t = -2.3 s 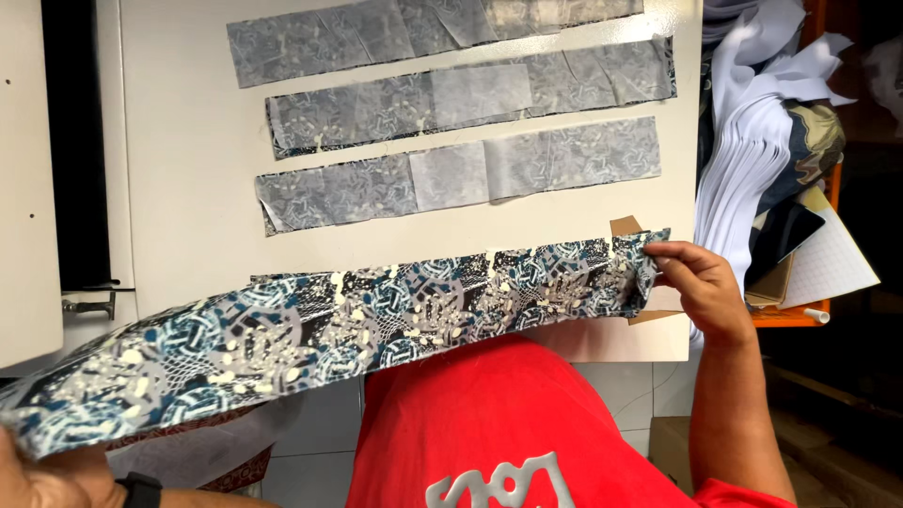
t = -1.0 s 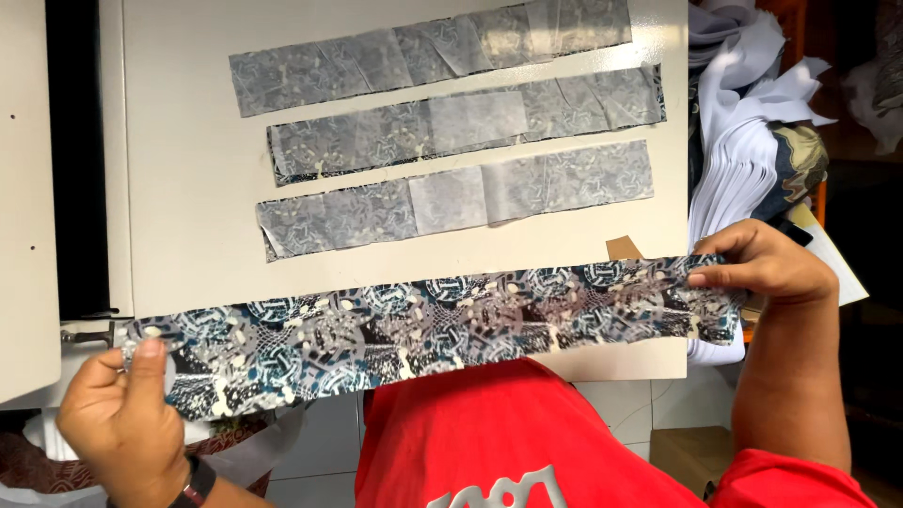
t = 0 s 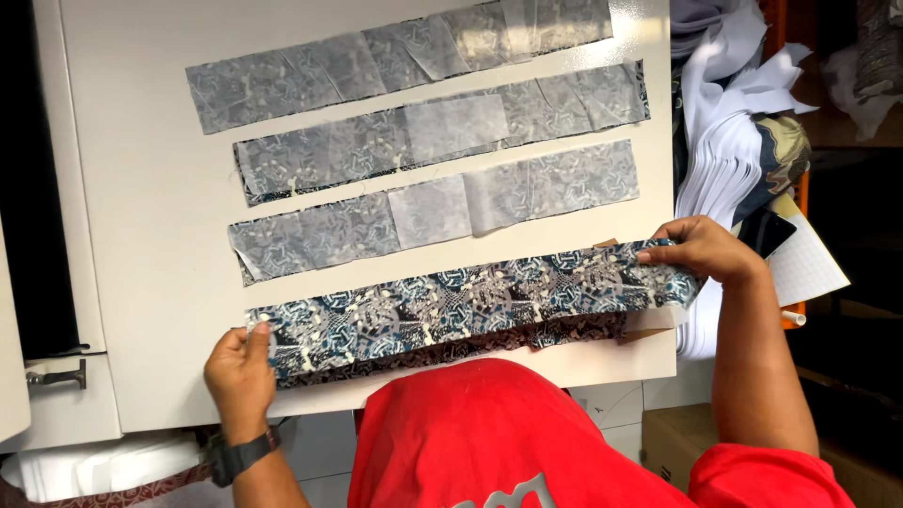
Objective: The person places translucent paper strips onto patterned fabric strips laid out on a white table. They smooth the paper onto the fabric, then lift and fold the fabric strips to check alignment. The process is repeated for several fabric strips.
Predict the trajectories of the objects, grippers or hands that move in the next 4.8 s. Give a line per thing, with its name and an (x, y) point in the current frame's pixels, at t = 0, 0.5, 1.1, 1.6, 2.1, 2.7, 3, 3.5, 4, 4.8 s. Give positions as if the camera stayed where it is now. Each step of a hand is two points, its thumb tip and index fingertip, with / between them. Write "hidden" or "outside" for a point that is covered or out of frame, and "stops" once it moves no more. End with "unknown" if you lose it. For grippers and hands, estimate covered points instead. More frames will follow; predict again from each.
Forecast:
patterned fabric strip covered with translucent paper: (402, 56) (402, 56) (402, 56) (395, 17) (386, 21) stops
patterned fabric strip covered with translucent paper: (444, 130) (444, 130) (444, 130) (444, 130) (444, 130) (429, 112) (423, 105) (408, 84) (397, 67) (387, 81)
patterned fabric strip covered with translucent paper: (437, 210) (437, 210) (437, 210) (437, 210) (437, 210) (437, 210) (437, 210) (437, 210) (437, 210) (412, 169)
long blue patterned fabric strip: (466, 306) (460, 267) (447, 266) stops
left hand: (261, 325)/(263, 335) (284, 291)/(258, 293) (346, 119)/(291, 80) (338, 50)/(271, 17) (315, 63)/(255, 28) (341, 155)/(270, 120) (337, 155)/(273, 119) (340, 129)/(272, 94) (324, 116)/(261, 79) (337, 222)/(271, 189)
right hand: (645, 259)/(648, 258) (640, 209)/(664, 198) (569, 52)/(575, 39) (572, 25)/(581, 4) (576, 49)/(586, 26) (577, 124)/(581, 96) (553, 127)/(556, 95) (504, 117)/(500, 87) (502, 114)/(501, 84) (548, 189)/(548, 165)

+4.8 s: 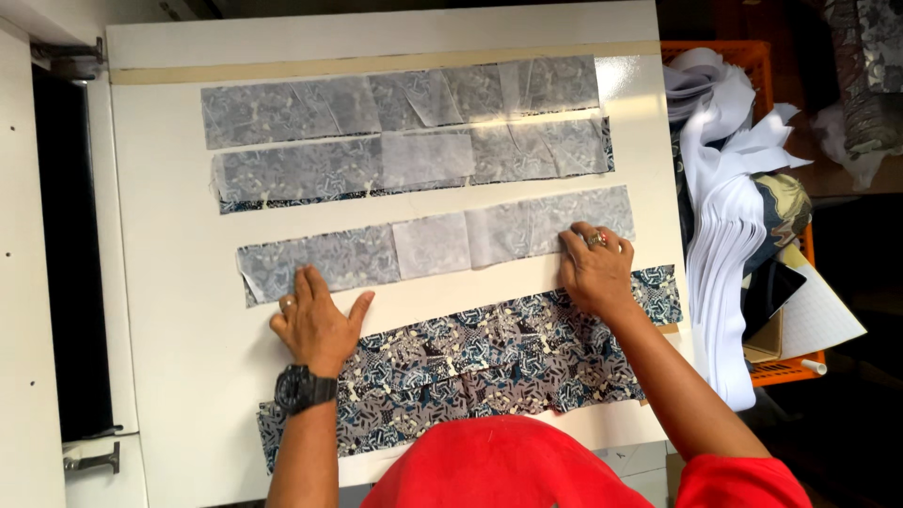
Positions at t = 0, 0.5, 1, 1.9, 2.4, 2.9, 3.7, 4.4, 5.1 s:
long blue patterned fabric strip: (476, 336) (465, 342) (457, 317) (476, 437) (467, 447) (458, 448) (482, 471) (462, 412) (433, 304)
left hand: (370, 297)/(308, 268) (342, 361)/(292, 342) (309, 379)/(300, 380) outside/(207, 461) (220, 502)/(201, 457) (216, 492)/(201, 448) outside/(203, 495) (248, 451)/(231, 418) (301, 397)/(250, 391)
right hand: (568, 257)/(565, 235) (582, 296)/(592, 271) (622, 311)/(623, 308) (697, 371)/(694, 364) (693, 381)/(685, 381) (700, 391)/(685, 387) (718, 390)/(706, 377) (675, 349)/(679, 344) (633, 316)/(645, 297)

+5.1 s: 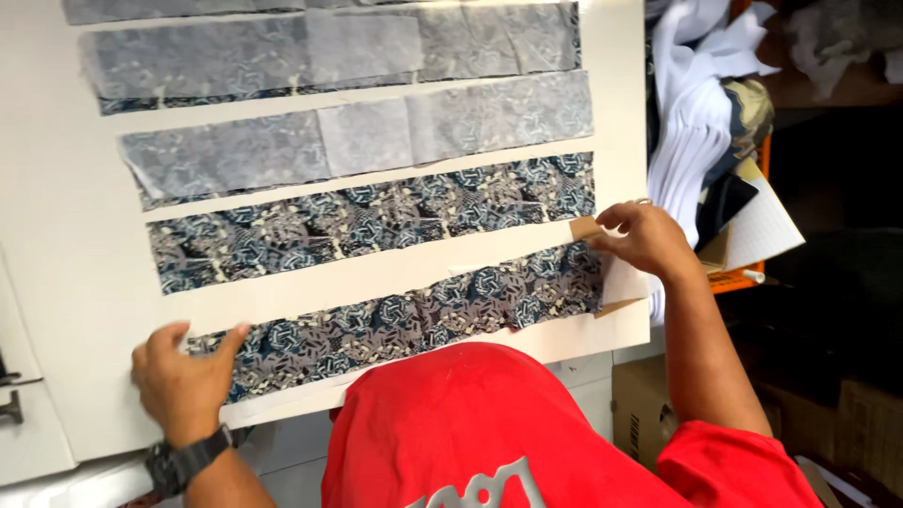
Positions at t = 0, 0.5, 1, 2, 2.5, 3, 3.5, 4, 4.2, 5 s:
seamed blue patterned fabric strip: (406, 323) (402, 324) (424, 323) (405, 337) (375, 331) (388, 328) (378, 344) stops
long translucent paper strip: (618, 279) (615, 286) (692, 254) (480, 283) (657, 312) (607, 349) (498, 433) (432, 312) (411, 309) (356, 359)
small translucent paper piece: hidden hidden hidden hidden hidden hidden (572, 356) (588, 302) (581, 321) (581, 321)
left hand: (242, 333)/(181, 330) (222, 373)/(205, 384) (245, 427)/(240, 411) (306, 450)/(298, 420) (182, 415)/(163, 409) (205, 413)/(142, 413) (441, 410)/(442, 367) (325, 354)/(336, 367) (331, 360)/(326, 368) (236, 380)/(217, 367)
right hand: (593, 239)/(606, 220) (615, 277)/(625, 266) (735, 236)/(739, 226) (425, 355)/(438, 337) (734, 349)/(747, 340) unknown

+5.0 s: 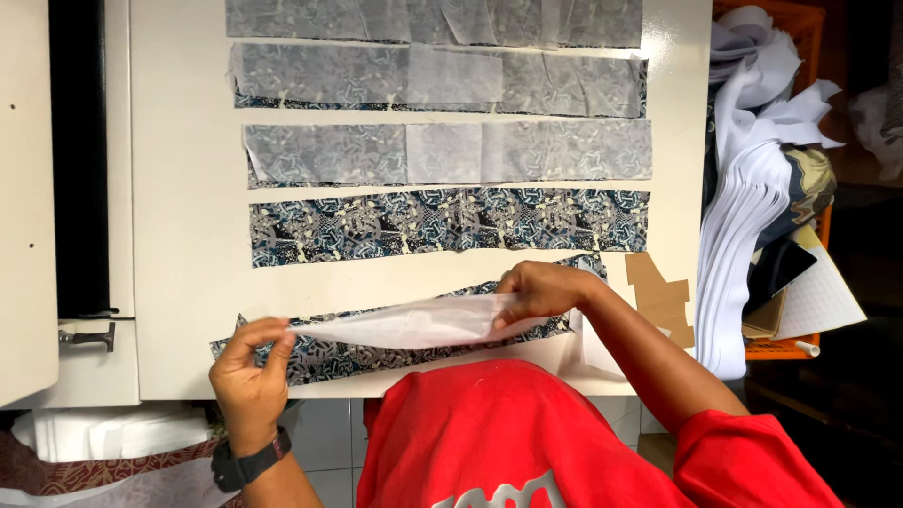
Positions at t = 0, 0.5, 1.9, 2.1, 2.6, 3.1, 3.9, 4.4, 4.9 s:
long blue patterned fabric strip: (450, 220) (450, 220) (450, 220) (450, 220) (435, 219) (440, 224) (511, 325) (524, 321) (523, 329)
long translucent paper strip: (409, 326) (407, 280) (468, 326) (437, 315) (392, 291) stops
left hand: (293, 336)/(279, 322) (337, 273)/(309, 258) (369, 349)/(373, 345) (329, 337)/(329, 338) (272, 250)/(233, 243) (234, 273)/(226, 274) (232, 414)/(226, 426) (231, 434)/(237, 445) (233, 437)/(237, 448)
right hand: (497, 333)/(495, 321) (511, 306)/(514, 294) (572, 333)/(570, 318) (553, 305)/(558, 292) (597, 216)/(625, 205) (669, 220)/(673, 213) (732, 242)/(730, 245) (713, 241)/(709, 243) (720, 250)/(716, 253)

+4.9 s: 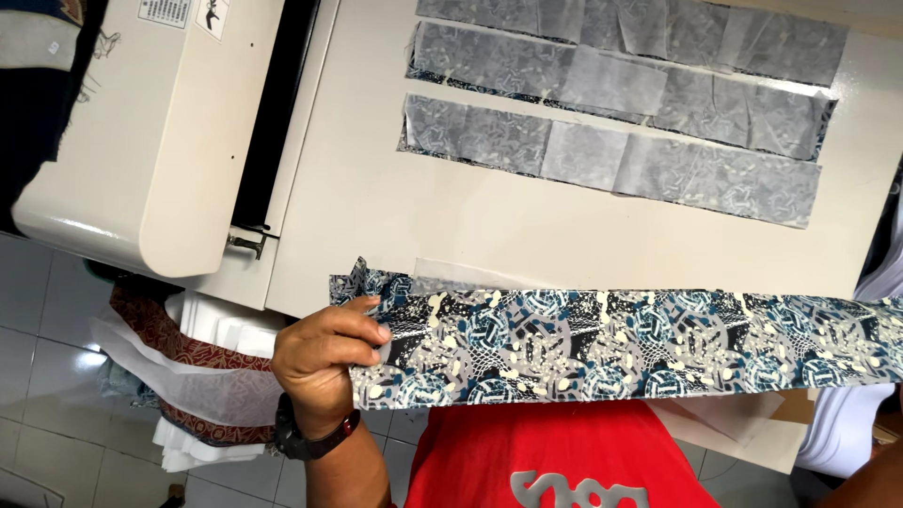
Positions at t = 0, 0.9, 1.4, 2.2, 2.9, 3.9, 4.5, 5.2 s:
long blue patterned fabric strip: (632, 346) (618, 340) (584, 339) (577, 350) (551, 304) (539, 327) (555, 243) (572, 222)
left hand: (375, 345)/(373, 355) (355, 316)/(354, 313) (317, 293)/(336, 313) (295, 301)/(316, 308) (310, 244)/(320, 258) (265, 276)/(273, 288) (378, 204)/(370, 233) (406, 189)/(387, 189)
right hand: (896, 335)/(888, 337) (895, 347)/(888, 347) (884, 355)/(869, 362) (899, 368)/(886, 379) (879, 348)/(864, 347) outside/(891, 364) (778, 281)/(777, 285) (786, 249)/(811, 252)

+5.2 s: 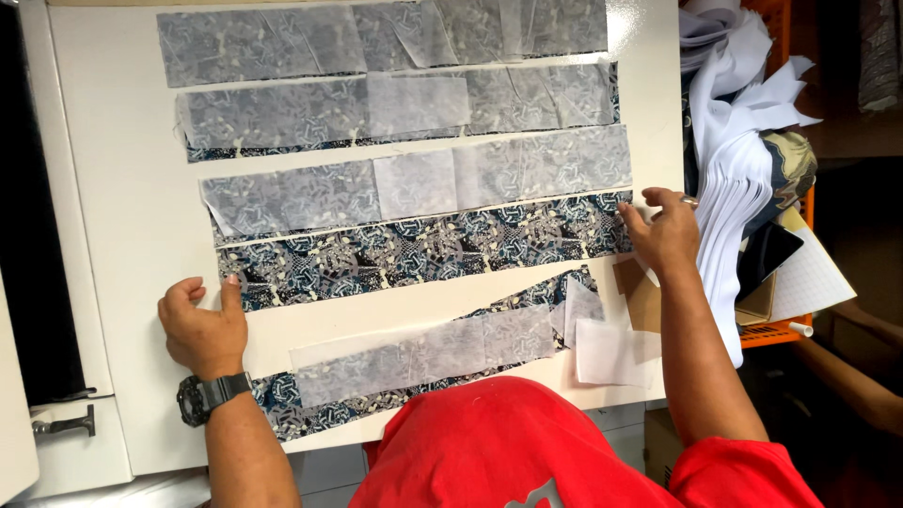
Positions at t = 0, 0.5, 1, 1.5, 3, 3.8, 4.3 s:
long translucent paper strip: (426, 354) (402, 368) (393, 377) (346, 286) (364, 254) (371, 239) (371, 239)
left hand: (231, 280)/(207, 289) (307, 383)/(254, 384) (298, 374)/(281, 377) (221, 280)/(202, 279) (225, 266)/(207, 267) (302, 259)/(281, 255) (544, 365)/(555, 298)
right hand: (622, 205)/(641, 200) (518, 325)/(530, 303) (525, 335)/(526, 315) (470, 237)/(477, 231) (475, 225)/(490, 198) (609, 344)/(617, 304) (621, 354)/(617, 345)

